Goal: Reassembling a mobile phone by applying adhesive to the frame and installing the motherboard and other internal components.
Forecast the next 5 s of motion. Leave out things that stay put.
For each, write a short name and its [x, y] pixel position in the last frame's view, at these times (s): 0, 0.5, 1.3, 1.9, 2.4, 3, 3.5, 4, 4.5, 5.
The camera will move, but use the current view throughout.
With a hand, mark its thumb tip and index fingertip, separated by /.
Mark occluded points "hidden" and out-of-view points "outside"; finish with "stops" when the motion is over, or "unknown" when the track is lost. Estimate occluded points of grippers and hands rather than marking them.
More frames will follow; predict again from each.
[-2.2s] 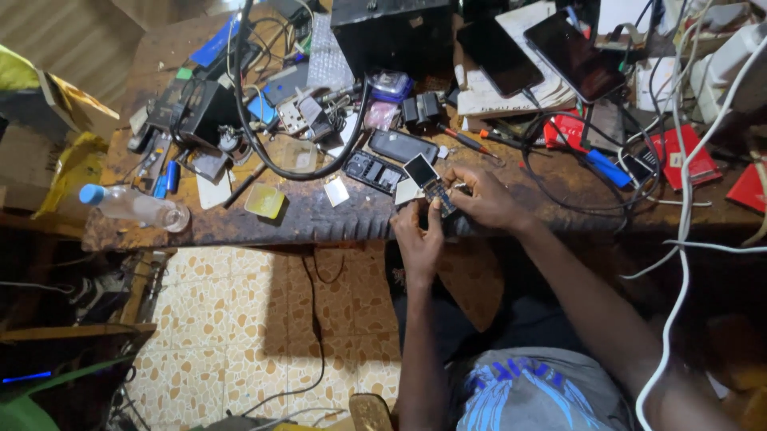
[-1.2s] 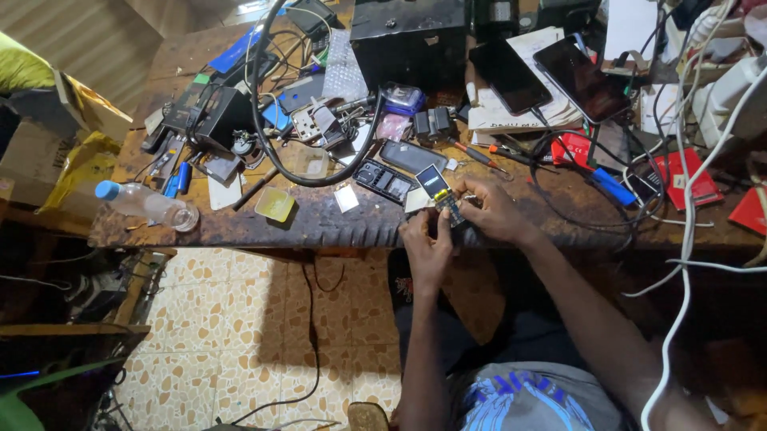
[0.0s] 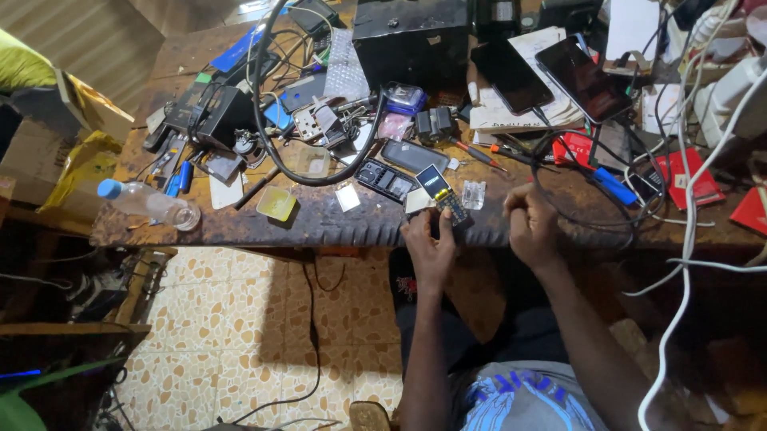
right hand: [517, 207]/[507, 207] [517, 206]/[502, 206] [522, 203]/[508, 198] [510, 191]/[510, 194] [512, 196]/[513, 222] [508, 195]/[510, 194] stops

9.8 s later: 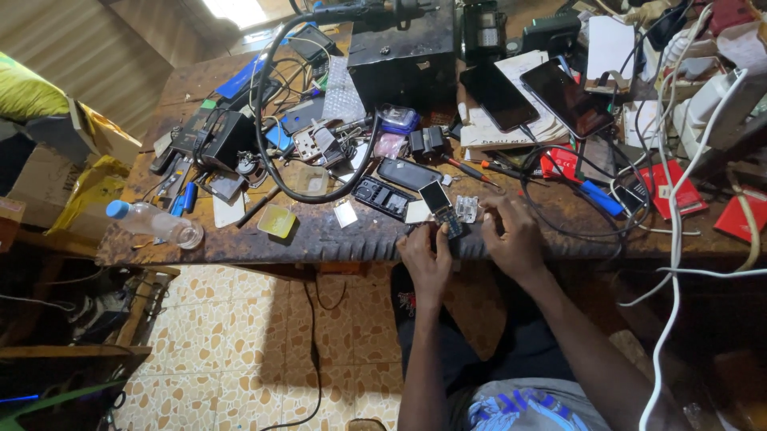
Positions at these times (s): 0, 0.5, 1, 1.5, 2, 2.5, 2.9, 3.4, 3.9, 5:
phone motherboard with small screen: [442, 210] [439, 209] [440, 208] [442, 213] [445, 215] [442, 209] [450, 195] [456, 196] stops
left hand: [443, 224]/[441, 240] [441, 223]/[443, 239] [442, 223]/[442, 242] [442, 227]/[441, 242] [444, 228]/[442, 238] [444, 223]/[443, 237] [451, 209]/[454, 218] [457, 213]/[456, 225] [457, 215]/[454, 226] [461, 221]/[457, 227]
right hand: [488, 216]/[480, 205] [489, 215]/[481, 211] [491, 213]/[482, 209] [470, 200]/[463, 177] [445, 200]/[437, 174] [464, 200]/[460, 174] [538, 250]/[540, 252] [570, 286]/[599, 287] [565, 282]/[555, 289] [603, 141]/[607, 134]

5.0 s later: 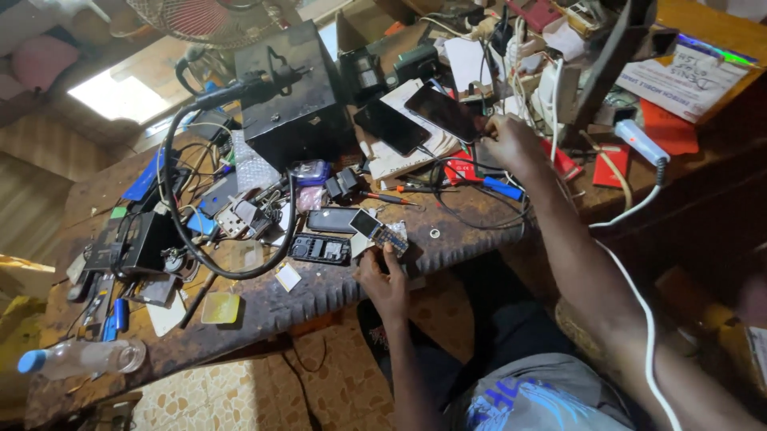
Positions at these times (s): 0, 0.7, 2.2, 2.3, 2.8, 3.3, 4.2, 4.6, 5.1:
phone motherboard with small screen: [379, 231] [380, 233] [379, 235] [378, 235] [378, 234] [364, 157] [404, 74] stops
left hand: [388, 248]/[387, 254] [385, 249]/[389, 254] [388, 250]/[383, 255] [388, 251]/[385, 256] [385, 249]/[389, 260] [374, 175]/[375, 185] [407, 86]/[406, 94] stops

